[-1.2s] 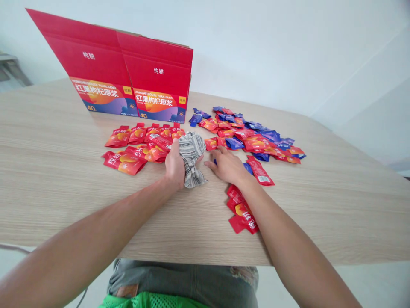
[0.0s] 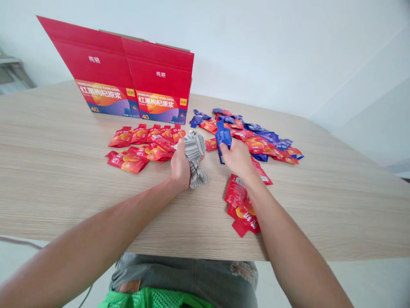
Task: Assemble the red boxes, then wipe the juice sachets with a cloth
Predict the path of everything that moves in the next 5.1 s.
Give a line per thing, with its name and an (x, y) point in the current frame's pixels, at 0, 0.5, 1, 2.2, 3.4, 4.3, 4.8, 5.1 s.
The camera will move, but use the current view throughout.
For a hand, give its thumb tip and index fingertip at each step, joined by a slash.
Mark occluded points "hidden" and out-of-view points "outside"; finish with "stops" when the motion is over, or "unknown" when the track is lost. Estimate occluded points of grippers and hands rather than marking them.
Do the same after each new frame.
grey striped cloth: (195, 157) (197, 163) (193, 161) (194, 164) (192, 176) (193, 167) (192, 168) (192, 163)
blue juice sachet: (224, 139) (197, 138) (194, 146) (191, 143) (190, 142) (196, 148) (190, 151) (198, 147)
left hand: (182, 136)/(195, 139) (189, 141)/(201, 141) (184, 138)/(198, 143) (182, 136)/(195, 145) (183, 138)/(199, 141) (183, 139)/(199, 139) (178, 142)/(194, 143) (181, 141)/(198, 140)
right hand: (222, 145)/(221, 148) (194, 142)/(190, 130) (195, 148)/(190, 144) (185, 150)/(184, 147) (184, 149)/(185, 142) (198, 149)/(197, 143) (183, 157)/(182, 155) (198, 152)/(192, 148)

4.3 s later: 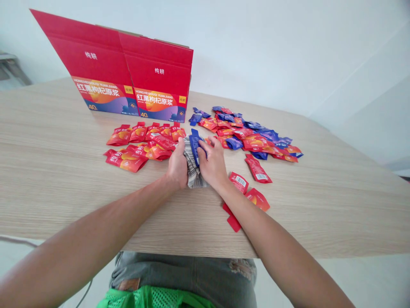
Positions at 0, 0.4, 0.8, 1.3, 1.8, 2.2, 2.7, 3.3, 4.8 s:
grey striped cloth: (192, 166) (191, 166) (191, 161) (202, 173) (200, 175) (200, 174) (197, 160) (198, 160) (192, 147)
blue juice sachet: (195, 146) (189, 149) (197, 146) (193, 129) (158, 142) stops
red juice sachet: (237, 184) (237, 184) (237, 184) (237, 184) (237, 184) (237, 184) (237, 184) (231, 187) (193, 150)
left hand: (182, 138)/(198, 138) (177, 140)/(193, 141) (180, 139)/(198, 138) (195, 146)/(204, 146) (195, 149)/(199, 152) (194, 147)/(199, 144) (186, 139)/(196, 144) (186, 141)/(197, 142) (185, 137)/(205, 133)
right hand: (197, 147)/(196, 141) (182, 156)/(181, 154) (197, 151)/(191, 146) (202, 122)/(195, 121) (163, 136)/(160, 139) (179, 127)/(178, 123) (205, 178)/(216, 161) (222, 193)/(226, 169) (181, 157)/(191, 135)

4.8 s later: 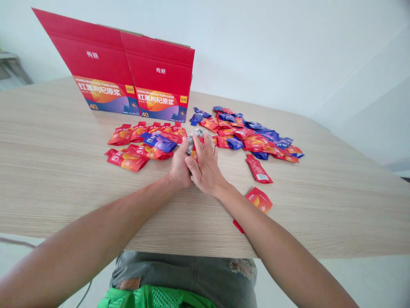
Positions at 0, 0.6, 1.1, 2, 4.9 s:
grey striped cloth: (193, 147) (198, 142) (194, 145) (192, 173) (204, 157)
red juice sachet: (195, 150) (194, 155) (199, 159) (191, 146) (150, 143)
left hand: (187, 137)/(207, 133) (186, 137)/(202, 138) (184, 138)/(201, 139) (183, 135)/(199, 138) (190, 147)/(194, 148)
right hand: (182, 156)/(192, 135) (171, 168)/(191, 137) (191, 158)/(185, 145) (187, 154)/(189, 147) (162, 134)/(160, 131)

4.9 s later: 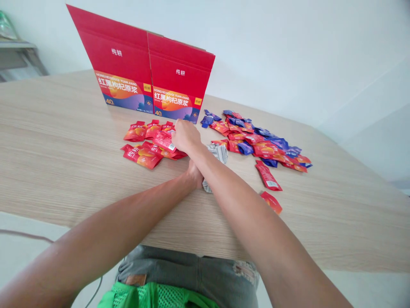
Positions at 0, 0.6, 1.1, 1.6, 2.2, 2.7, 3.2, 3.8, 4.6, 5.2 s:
grey striped cloth: (217, 159) (213, 165) (212, 165) (213, 165) (208, 161) (203, 151) (207, 172) (203, 176) (207, 171) (205, 168)
red juice sachet: (270, 203) (270, 203) (272, 218) (278, 215) (225, 159) (216, 156) (226, 158) (213, 149) (218, 154) (222, 154)
left hand: (202, 148)/(208, 150) (200, 142)/(214, 143) (202, 141)/(213, 142) (203, 143)/(214, 143) (201, 139)/(218, 138) (195, 136)/(208, 138) (203, 139)/(222, 138) (197, 135)/(213, 139) (202, 139)/(219, 139) (198, 136)/(217, 137)
right hand: (176, 133)/(174, 130) (234, 172)/(245, 161) (256, 191)/(272, 187) (247, 193)/(266, 166) (211, 141)/(216, 135) (198, 153)/(204, 137) (223, 144)/(224, 133) (199, 153)/(200, 137) (219, 152)/(213, 144) (223, 146)/(214, 143)

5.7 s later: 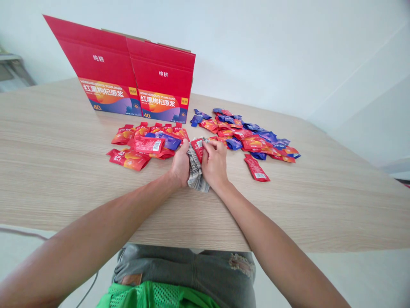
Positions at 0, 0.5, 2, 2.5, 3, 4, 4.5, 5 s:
grey striped cloth: (195, 169) (191, 163) (203, 156) (195, 161) (196, 159) (197, 159) stops
red juice sachet: (198, 149) (191, 147) hidden (143, 146) stops
red juice sachet: (256, 169) (256, 169) (256, 169) (256, 169) (256, 169) (247, 163) (243, 160) (225, 147)
left hand: (187, 139)/(205, 136) (183, 136)/(201, 138) (190, 135)/(201, 139) (185, 138)/(194, 137) (184, 139)/(196, 139) (187, 139)/(197, 139) stops
right hand: (204, 148)/(198, 144) (195, 149)/(190, 150) unknown

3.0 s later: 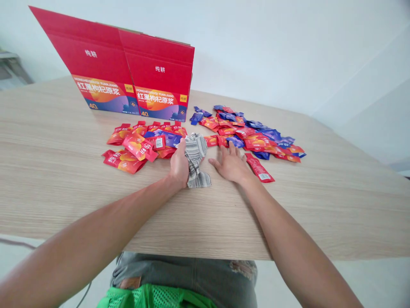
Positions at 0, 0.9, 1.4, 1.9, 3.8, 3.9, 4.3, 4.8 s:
grey striped cloth: (195, 159) (197, 160) (198, 160) (199, 159) hidden (192, 171) (191, 166) (191, 167)
red juice sachet: (259, 169) (249, 163) (245, 160) (226, 146) (189, 143) (191, 148) (197, 147) (193, 142)
right hand: (209, 158)/(220, 145) (240, 160)/(242, 157) (245, 167)/(243, 163) (227, 157)/(222, 136) (187, 151)/(186, 143) (189, 154)/(183, 145) (205, 147)/(197, 132) (195, 148)/(191, 142)

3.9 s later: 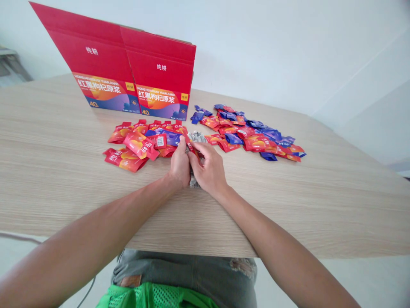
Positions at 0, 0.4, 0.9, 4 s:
grey striped cloth: (193, 169) (193, 165) (192, 165) (196, 161)
red juice sachet: (193, 146) (199, 146) (194, 141) (143, 145)
right hand: (190, 153)/(185, 144) (206, 146)/(199, 130) (196, 147)/(192, 141) (191, 137)/(188, 117)

